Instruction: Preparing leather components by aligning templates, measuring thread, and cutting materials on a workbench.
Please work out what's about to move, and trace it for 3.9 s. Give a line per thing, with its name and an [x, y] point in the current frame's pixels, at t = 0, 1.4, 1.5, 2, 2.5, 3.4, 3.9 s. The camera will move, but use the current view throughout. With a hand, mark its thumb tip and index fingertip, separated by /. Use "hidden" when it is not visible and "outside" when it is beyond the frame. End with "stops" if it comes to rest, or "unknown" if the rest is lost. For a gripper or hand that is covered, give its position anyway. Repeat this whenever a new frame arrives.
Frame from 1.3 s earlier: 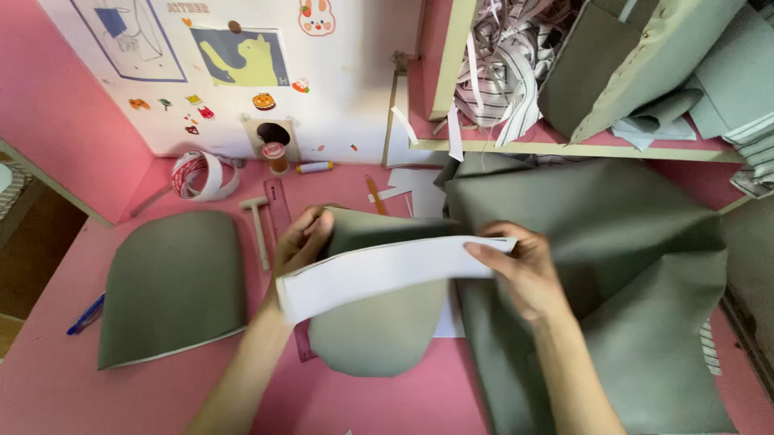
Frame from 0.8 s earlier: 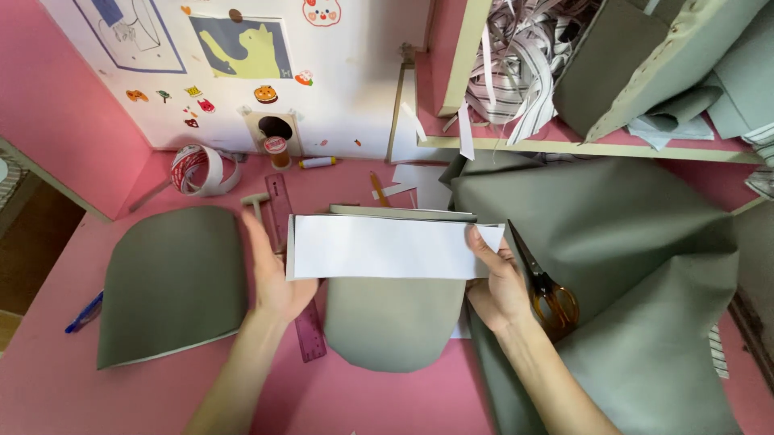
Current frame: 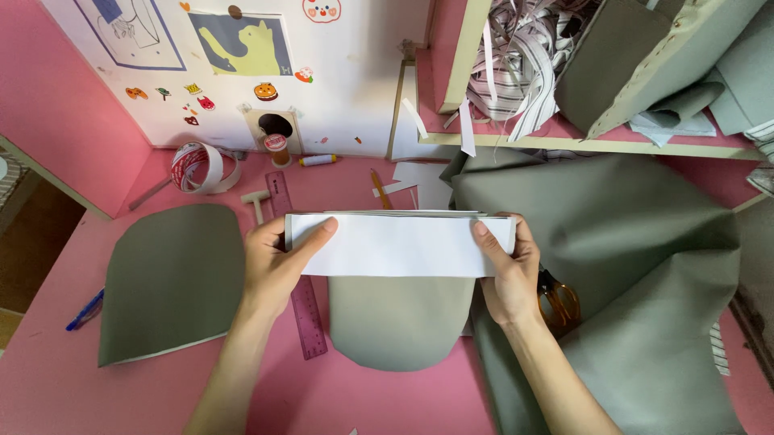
grey-green leather panel with white template strip: [400, 275] [401, 313] [402, 317] [400, 299] [393, 304] [387, 313] [383, 301]
left hand: [332, 228]/[323, 234] [315, 293]/[343, 273] [313, 295]/[339, 278] [303, 288]/[318, 287] [325, 360]/[345, 352] [322, 358]/[328, 352] [313, 361]/[320, 355]
right hand: [480, 224]/[485, 226] [500, 271]/[487, 260] [519, 271]/[493, 275] [501, 280]/[496, 261] [493, 336]/[474, 330] [453, 341]/[442, 333] [475, 337]/[452, 335]

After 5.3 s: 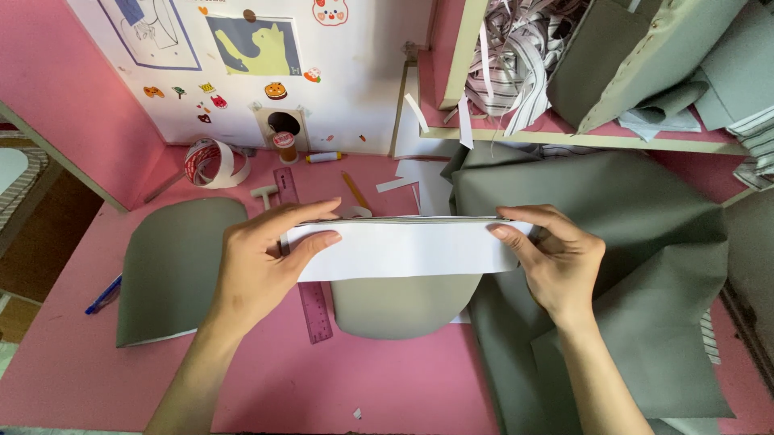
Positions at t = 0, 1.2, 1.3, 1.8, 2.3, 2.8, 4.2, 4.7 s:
grey-green leather panel with white template strip: [406, 268] [405, 276] [406, 275] [410, 288] [405, 286] [410, 293] [358, 344] [360, 339]
left hand: [337, 233]/[337, 205] [325, 242]/[334, 214] [319, 244]/[354, 219] [301, 257]/[374, 245] [317, 266]/[355, 244] [413, 258]/[413, 238] [394, 286]/[394, 273] [382, 273]/[390, 281]
right hand: [496, 227]/[503, 212] [495, 227]/[493, 224] [495, 234]/[497, 231] [531, 250]/[491, 246] [511, 247]/[480, 243] [504, 251]/[467, 249] [405, 283]/[406, 276] [401, 276]/[400, 266]

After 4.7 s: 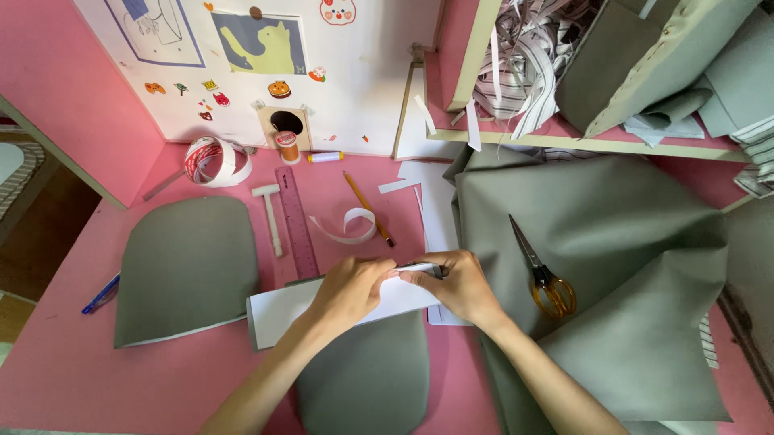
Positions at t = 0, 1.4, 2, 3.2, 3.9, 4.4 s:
grey-green leather panel with white template strip: [362, 341] [328, 313] [371, 320] stops
orange thread spool: [288, 146] [288, 146] [288, 146] [288, 146] [298, 140] [404, 218]
left hand: [383, 275]/[392, 283] [368, 270]/[378, 265] [391, 279]/[408, 272] [374, 216]/[376, 208] [306, 146]/[299, 129] [396, 225]/[397, 190]
right hand: [403, 278]/[402, 268] [290, 141]/[287, 132] [328, 153]/[322, 140] [438, 216]/[438, 210] [422, 233]/[425, 229] [402, 242]/[410, 206]

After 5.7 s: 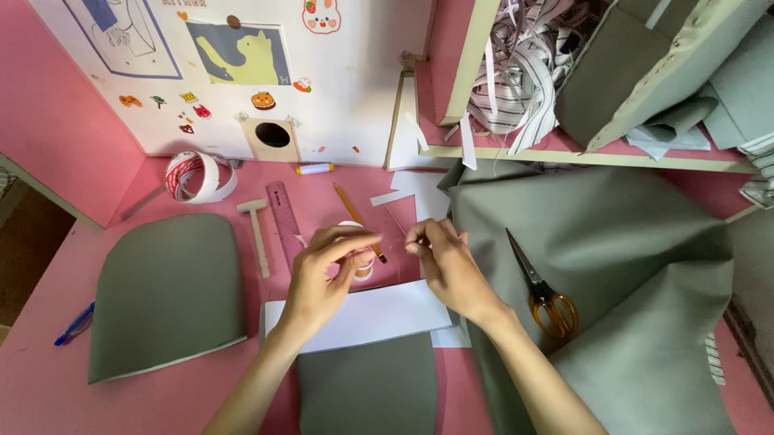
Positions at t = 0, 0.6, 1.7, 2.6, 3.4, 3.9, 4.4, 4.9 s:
orange thread spool: [362, 268] [362, 268] [362, 268] [362, 268] [391, 253] [392, 254] [372, 243] [369, 262]
curled white tape backing strip: [347, 226] [347, 226] [345, 237] [268, 162] stops
sewing needle: [408, 243] [383, 257] hidden hidden hidden hidden hidden hidden
left hand: [372, 252]/[380, 239] [371, 255]/[375, 256] [317, 258]/[318, 265] [346, 270]/[346, 255] [381, 278]/[378, 233] [379, 272]/[372, 237] [359, 243]/[362, 232] [361, 276]/[355, 248]
right hand: [412, 248]/[412, 248] [395, 268]/[387, 264] [443, 234]/[436, 233] [413, 259]/[409, 253] [394, 268]/[397, 232] [393, 265]/[396, 236] [419, 240]/[419, 241] [409, 242]/[407, 226]

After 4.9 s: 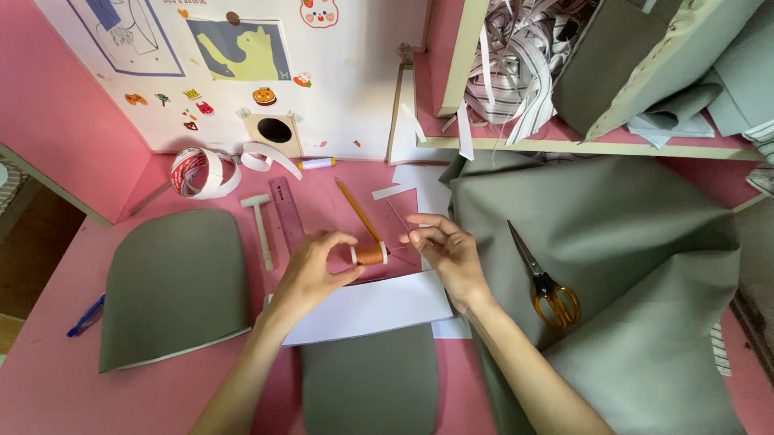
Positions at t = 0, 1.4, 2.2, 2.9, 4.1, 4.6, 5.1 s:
sewing needle: hidden hidden hidden [386, 223] hidden [392, 242] [394, 247]
left hand: [362, 269]/[355, 242] [409, 243]/[419, 251] [398, 255]/[409, 246] [385, 230]/[384, 225] [379, 247]/[382, 239] [388, 250]/[386, 238] [390, 253]/[392, 244]
right hand: [408, 234]/[406, 218] [428, 237]/[417, 223] [419, 228]/[417, 226] [407, 231]/[405, 230] [399, 237]/[396, 230] [395, 242]/[395, 239] [398, 244]/[399, 241]

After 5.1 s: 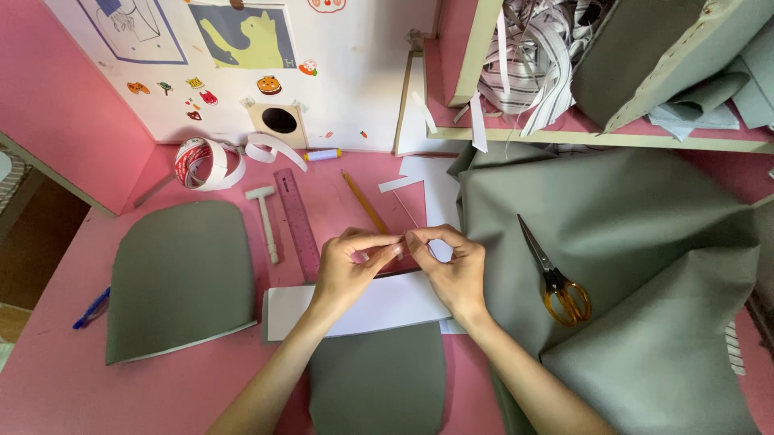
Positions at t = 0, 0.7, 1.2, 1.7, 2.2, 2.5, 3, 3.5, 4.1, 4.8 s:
orange thread spool: [387, 256] [387, 256] [387, 256] [387, 256] [387, 256] [387, 256] [369, 244] [356, 237] [339, 220] [368, 227]
sewing needle: [402, 242] [400, 240] [396, 240] [397, 238] [398, 237] [398, 236] [387, 232] [339, 202] [329, 187] [334, 146]
left hand: [398, 248]/[399, 238] [394, 246]/[400, 236] [390, 240]/[397, 237] [391, 240]/[396, 238] [387, 241]/[396, 239] [391, 242]/[395, 241] [382, 235]/[383, 236] [347, 225]/[347, 221] [325, 194]/[327, 192] [332, 154]/[334, 159]
right hand: [406, 239]/[407, 236] [406, 237]/[406, 233] [396, 243]/[403, 229] [396, 242]/[401, 230] [400, 237]/[403, 230] [404, 238]/[403, 233] [424, 225]/[423, 233] [421, 228]/[419, 230] [411, 244]/[409, 246] [419, 242]/[416, 246]

